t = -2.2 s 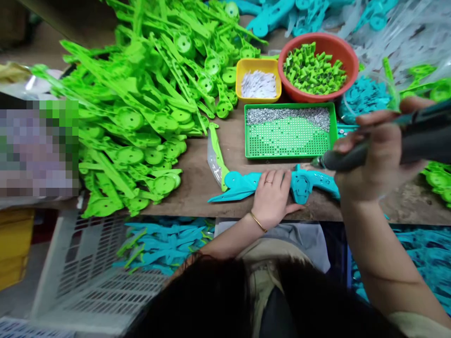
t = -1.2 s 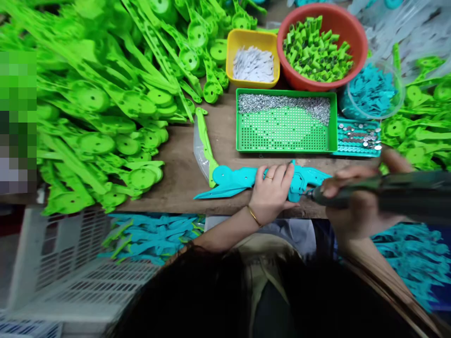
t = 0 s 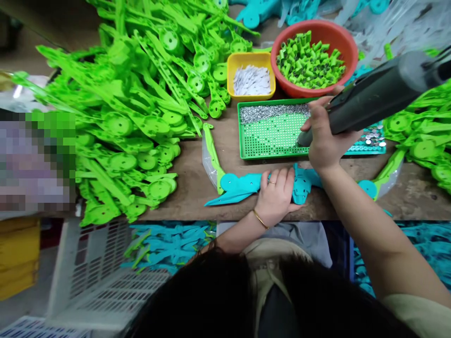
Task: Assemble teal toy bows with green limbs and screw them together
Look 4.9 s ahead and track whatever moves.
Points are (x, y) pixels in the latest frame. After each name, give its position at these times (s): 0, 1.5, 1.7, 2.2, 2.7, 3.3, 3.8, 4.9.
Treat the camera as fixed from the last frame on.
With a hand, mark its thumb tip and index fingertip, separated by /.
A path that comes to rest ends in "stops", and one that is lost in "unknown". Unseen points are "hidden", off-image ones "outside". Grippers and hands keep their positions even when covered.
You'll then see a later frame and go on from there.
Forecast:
teal toy bow with green limbs: (301, 182) (289, 181) (294, 180) (291, 179) (291, 179) (291, 179) (288, 180) (280, 180)
dark grey electric screwdriver: (370, 99) (385, 90) (401, 89) (424, 179) (395, 170) (395, 161) (397, 153) (392, 101)
left hand: (305, 204)/(291, 169) (310, 191)/(296, 174) (311, 189)/(288, 172) (310, 188)/(290, 170) (311, 189)/(290, 172) (311, 189)/(291, 172) (313, 186)/(300, 167) (294, 202)/(292, 203)
right hand: (319, 103)/(325, 103) (331, 100)/(330, 93) (349, 92)/(352, 86) (380, 174)/(402, 154) (346, 169)/(356, 146) (360, 157)/(374, 141) (374, 145)/(389, 127) (357, 98)/(352, 89)

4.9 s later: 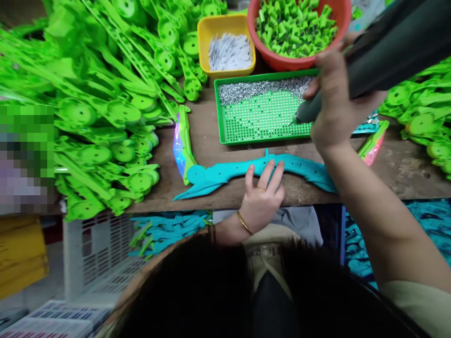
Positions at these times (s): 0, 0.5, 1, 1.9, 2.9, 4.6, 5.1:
teal toy bow with green limbs: (267, 166) (269, 166) (268, 166) (277, 165) (271, 165) (263, 163) (264, 165)
dark grey electric screwdriver: (381, 58) (397, 151) (394, 112) (387, 40) (434, 140) outside (404, 26)
left hand: (281, 188)/(280, 189) (287, 188)/(287, 182) (279, 157)/(282, 155) (290, 170)/(277, 158) (287, 167)/(279, 153) (326, 180)/(324, 191) (333, 179)/(323, 192)
right hand: (335, 54)/(336, 49) (342, 146)/(350, 130) unknown

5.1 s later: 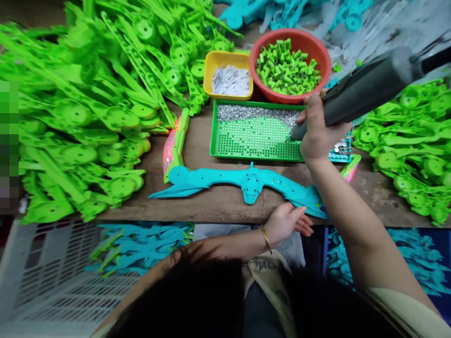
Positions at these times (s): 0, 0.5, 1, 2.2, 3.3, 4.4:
dark grey electric screwdriver: (358, 92) (389, 99) (430, 258) (348, 95) (425, 217) (404, 91)
left hand: (313, 201)/(305, 213) (312, 201)/(304, 214) (321, 206)/(317, 219) (312, 202)/(308, 216) (273, 189)/(265, 170) (274, 190)/(261, 171)
right hand: (315, 88)/(316, 94) (348, 93)/(351, 93) (387, 241)/(409, 227) (309, 101)/(312, 100) (392, 203)/(401, 191) (358, 85)/(348, 96)

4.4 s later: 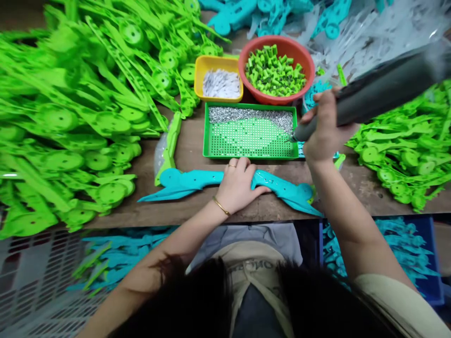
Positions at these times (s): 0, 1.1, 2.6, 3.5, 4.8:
dark grey electric screwdriver: (373, 92) (448, 179) (347, 105) outside hidden
left hand: (268, 189)/(255, 171) (307, 223)/(314, 191) (314, 212)/(314, 193) (305, 213)/(314, 191) unknown
right hand: (335, 88)/(329, 98) (405, 160)/(413, 158) (304, 108)/(304, 109) (417, 120)/(417, 128) unknown

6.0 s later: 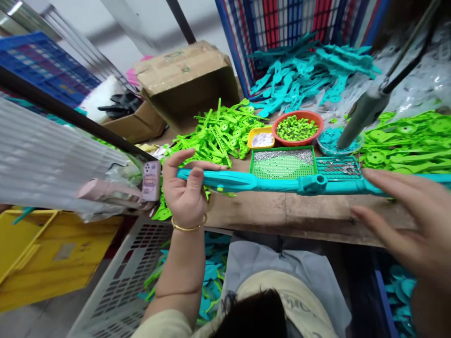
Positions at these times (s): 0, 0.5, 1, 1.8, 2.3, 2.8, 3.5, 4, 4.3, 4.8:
teal toy bow with green limbs: (310, 184) (309, 180) (316, 192) (316, 199) (311, 189) (321, 191) (319, 183) (312, 183) (310, 181) (300, 189)
left hand: (199, 169)/(192, 154) (211, 162)/(205, 154) (211, 181)/(202, 166) (223, 201)/(216, 183) (241, 200)/(228, 191) unknown

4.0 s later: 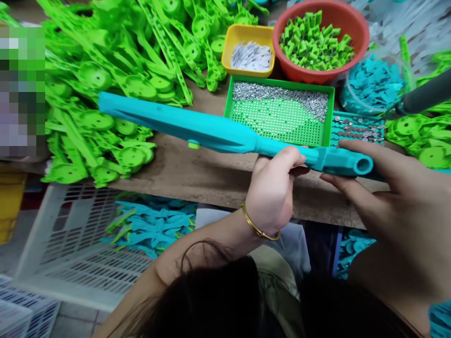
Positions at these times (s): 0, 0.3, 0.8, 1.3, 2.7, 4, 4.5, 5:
teal toy bow with green limbs: (342, 161) (341, 157) (314, 166) (306, 166) (325, 181) (319, 158) (318, 174) (326, 174)
dark grey electric screwdriver: (426, 96) (426, 96) (426, 96) (426, 96) (426, 96) (426, 96) (426, 96) outside
left hand: (303, 152)/(294, 161) (298, 157)/(292, 166) (291, 161)/(291, 161) (286, 161)/(279, 165) (293, 179)/(289, 162) (331, 179)/(314, 154) (332, 186)/(315, 167) (312, 169)/(314, 175)
right hand: (326, 173)/(338, 145) (327, 166)/(340, 139) (300, 171)/(301, 155) (294, 164)/(295, 164) (304, 200)/(318, 160) (346, 171)/(336, 161) unknown

